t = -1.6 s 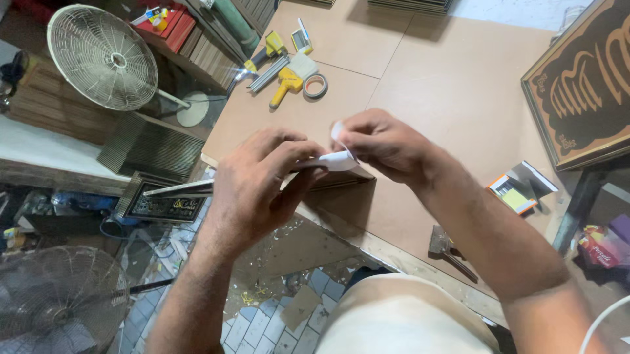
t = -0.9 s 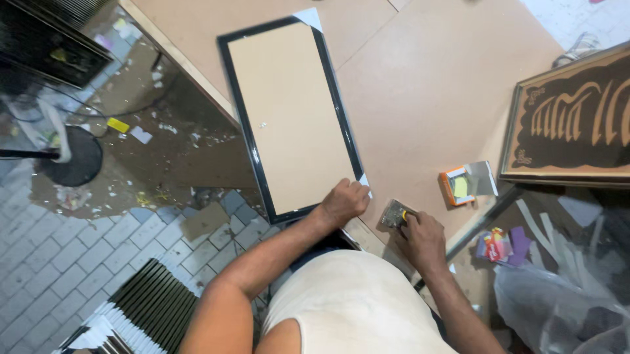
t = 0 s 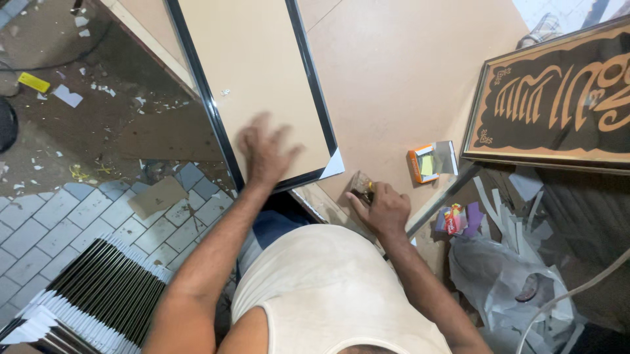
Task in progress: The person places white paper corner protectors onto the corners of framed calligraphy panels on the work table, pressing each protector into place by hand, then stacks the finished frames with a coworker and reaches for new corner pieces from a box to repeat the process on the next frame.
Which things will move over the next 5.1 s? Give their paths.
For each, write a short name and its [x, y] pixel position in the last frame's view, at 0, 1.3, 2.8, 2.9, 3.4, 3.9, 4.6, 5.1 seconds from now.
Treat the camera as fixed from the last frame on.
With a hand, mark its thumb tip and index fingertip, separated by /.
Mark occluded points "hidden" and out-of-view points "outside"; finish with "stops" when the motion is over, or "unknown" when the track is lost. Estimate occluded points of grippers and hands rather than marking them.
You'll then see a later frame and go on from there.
black and gold calligraphy frame: [251, 69] [309, 101] [258, 89] [259, 95] [245, 81] [243, 85] [236, 97] [351, 143]
metal staple gun with yellow handle: [363, 188] [439, 218] [394, 188] [378, 196] [350, 178] [365, 181] [403, 211] [403, 211]
white paper corner protector: [334, 164] hidden [377, 95] [371, 82] [363, 67] [363, 67] [345, 35] hidden
white paper corner protector: hidden [478, 225] [377, 160] [358, 170] [345, 155] [343, 157] [368, 136] hidden
left hand: [303, 148]/[286, 122] [390, 167]/[396, 160] [354, 167]/[359, 162] [345, 177]/[346, 175] [338, 168]/[342, 156] [286, 121]/[282, 93] [172, 232]/[174, 151] [320, 166]/[384, 131]
right hand: [349, 195]/[373, 195] [484, 236]/[484, 237] [363, 211]/[388, 185] [362, 213]/[379, 197] [341, 186]/[353, 193] [351, 194]/[372, 194] [343, 166]/[346, 142] [447, 223]/[461, 228]

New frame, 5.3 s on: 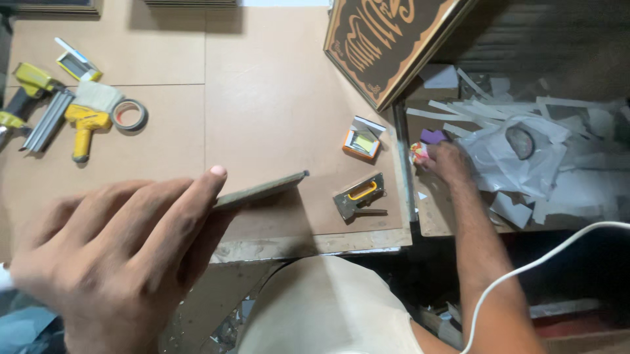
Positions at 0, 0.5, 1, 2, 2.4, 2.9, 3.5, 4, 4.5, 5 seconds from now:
black and gold calligraphy frame: [222, 202] [211, 170] [196, 177] [233, 251] [219, 208] [216, 206] [216, 208] [215, 204] [198, 230] [120, 231]
metal staple gun with yellow handle: [360, 197] [360, 197] [360, 197] [355, 198] [356, 206] [340, 207] [320, 213] [334, 197] [348, 182] [348, 182]
white paper corner protector: hidden hidden hidden [147, 207] [103, 196] [103, 196] [103, 196] [103, 196] [62, 221] outside
white paper corner protector: hidden hidden hidden [214, 146] [157, 127] [157, 127] [157, 127] [157, 127] [136, 153] [16, 183]
white paper corner protector: hidden [407, 98] [254, 109] [323, 240] [304, 209] [306, 213] [302, 209] [302, 216] [293, 239] [207, 177]
left hand: [221, 208]/[211, 173] [237, 145]/[219, 115] [239, 135]/[173, 67] [316, 284]/[315, 260] [311, 221]/[310, 223] [313, 224]/[302, 222] [306, 224]/[301, 217] [301, 267]/[266, 232] [201, 294]/[203, 288] [151, 258]/[163, 259]
right hand: [414, 161]/[423, 153] [425, 110]/[424, 120] [290, 122]/[303, 106] [328, 202]/[326, 184] [365, 217]/[364, 203] [339, 223]/[351, 210] [317, 227]/[330, 213] [326, 218]/[335, 196] [280, 233]/[274, 213] [187, 96]/[175, 79]

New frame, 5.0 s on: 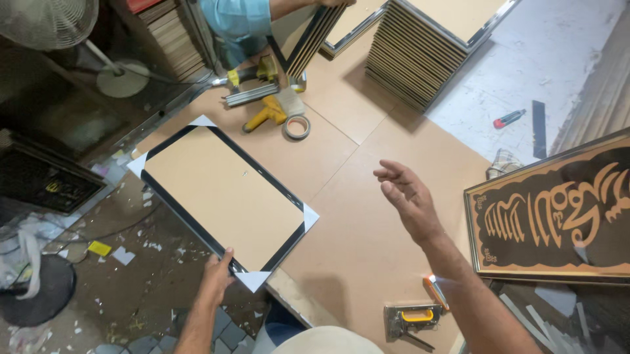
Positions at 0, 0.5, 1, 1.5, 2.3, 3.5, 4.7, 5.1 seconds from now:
black and gold calligraphy frame: [222, 199] [224, 193] [224, 193] [224, 193] [224, 193] [224, 193] [246, 190] [365, 189]
white paper corner protector: [137, 165] [144, 172] [144, 172] [144, 172] [144, 172] [144, 172] [145, 139] [269, 96]
white paper corner protector: [203, 121] [202, 122] [202, 122] [202, 122] [202, 122] [202, 122] hidden [260, 171]
white paper corner protector: [310, 216] [315, 210] [315, 210] [315, 210] [315, 210] [315, 210] [344, 220] [415, 278]
bundle of calligraphy frames: hidden [380, 22] [407, 61] [431, 157] [485, 167] [606, 205] [572, 227] [572, 227]
black and gold frame with dense calligraphy: hidden hidden hidden hidden hidden [575, 203] [555, 212] [555, 212]
left hand: [233, 244]/[237, 250] [257, 192]/[250, 199] [318, 120]/[315, 111] [385, 131]/[386, 98] [528, 224]/[506, 212] outside [271, 211]/[272, 225] [322, 216]/[327, 203]
right hand: [386, 186]/[383, 165] [394, 31]/[447, 12] [395, 83]/[432, 65] [473, 196]/[498, 162] [439, 253]/[468, 234] [516, 297]/[523, 290] [353, 263]/[370, 233] [433, 242]/[436, 239]

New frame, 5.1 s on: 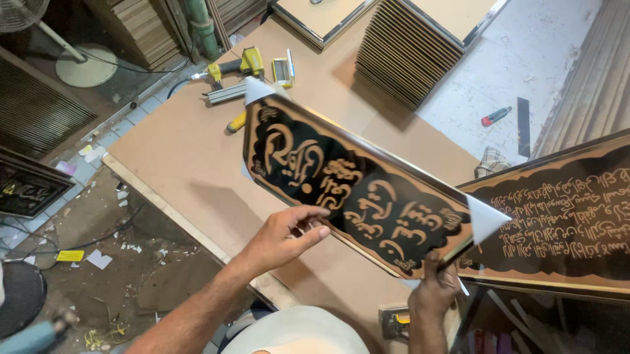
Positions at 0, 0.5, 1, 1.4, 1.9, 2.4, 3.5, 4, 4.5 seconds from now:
black and gold calligraphy frame: [359, 192] [385, 152] [376, 124] [371, 126] stops
white paper corner protector: [256, 90] [304, 72] [338, 60] stops
white paper corner protector: [246, 171] [303, 108] [296, 100] stops
white paper corner protector: [411, 283] [413, 225] [418, 190] [409, 191] stops
black and gold frame with dense calligraphy: [556, 216] [556, 216] [556, 216] [556, 216] [581, 221] [422, 172] [370, 263] [367, 233] [371, 230]
white paper corner protector: hidden hidden hidden hidden hidden hidden hidden [599, 347] [530, 278]
left hand: [320, 230]/[325, 214] [278, 285]/[282, 229] [279, 284]/[282, 226] [278, 284]/[282, 227] [290, 287]/[293, 232] [429, 333]/[438, 286] [452, 321]/[451, 307] [525, 310]/[551, 296] [524, 294]/[564, 270]
right hand: [433, 250]/[435, 247] [438, 188]/[428, 187] [442, 144]/[429, 153] [504, 193]/[546, 189] outside [502, 277]/[506, 261] outside outside [489, 285]/[501, 282]

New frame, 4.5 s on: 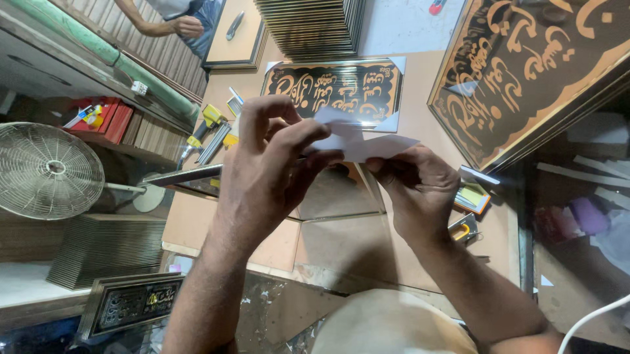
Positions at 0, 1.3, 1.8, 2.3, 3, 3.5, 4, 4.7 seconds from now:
metal staple gun with yellow handle: [461, 232] [459, 264] [433, 273] [441, 273] [474, 254] stops
black and gold frame with dense calligraphy: [300, 182] [324, 239] [323, 236] [319, 234] [306, 250] [292, 239] [300, 229] [290, 242]
white paper corner protector: [356, 141] [406, 258] [408, 264] stops
white paper corner protector: hidden hidden hidden hidden hidden [540, 210] [425, 225] [418, 262]
left hand: [334, 158]/[312, 122] [418, 271]/[415, 276] [420, 280]/[410, 269] [326, 273]/[296, 283] [352, 248]/[340, 247] [407, 253]/[405, 240] [417, 233]/[411, 206] [415, 270]/[414, 250]
right hand: [377, 165]/[383, 157] [472, 280]/[473, 263] [437, 280]/[452, 270] [434, 291]/[434, 268] [542, 229]/[568, 220] [569, 225]/[566, 226] [429, 238]/[436, 236] [419, 246]/[408, 243]

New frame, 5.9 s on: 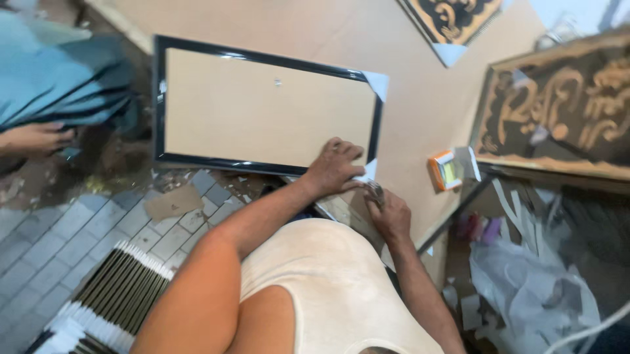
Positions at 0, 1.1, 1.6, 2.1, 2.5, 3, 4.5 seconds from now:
metal staple gun with yellow handle: [376, 195] [424, 203] [424, 203] [424, 203] [424, 203] [424, 203] [404, 211]
black and gold frame with dense calligraphy: [268, 110] [267, 117] [446, 198] [569, 190] [621, 189] outside [310, 110]
white paper corner protector: [377, 84] [381, 82] hidden hidden hidden hidden [244, 17]
white paper corner protector: [368, 172] hidden hidden hidden hidden hidden [343, 6]
white paper corner protector: hidden hidden hidden hidden [613, 190] outside [370, 188]
left hand: [361, 188]/[361, 175] [142, 104]/[140, 100] [397, 212]/[450, 175] [557, 194]/outside outside outside [367, 205]/[365, 194]
right hand: [365, 195]/[375, 193] [355, 180]/[361, 168] [470, 202]/[492, 204] [500, 231]/[503, 231] [589, 208]/[613, 202] [553, 169]/[584, 168] [399, 218]/[405, 210]

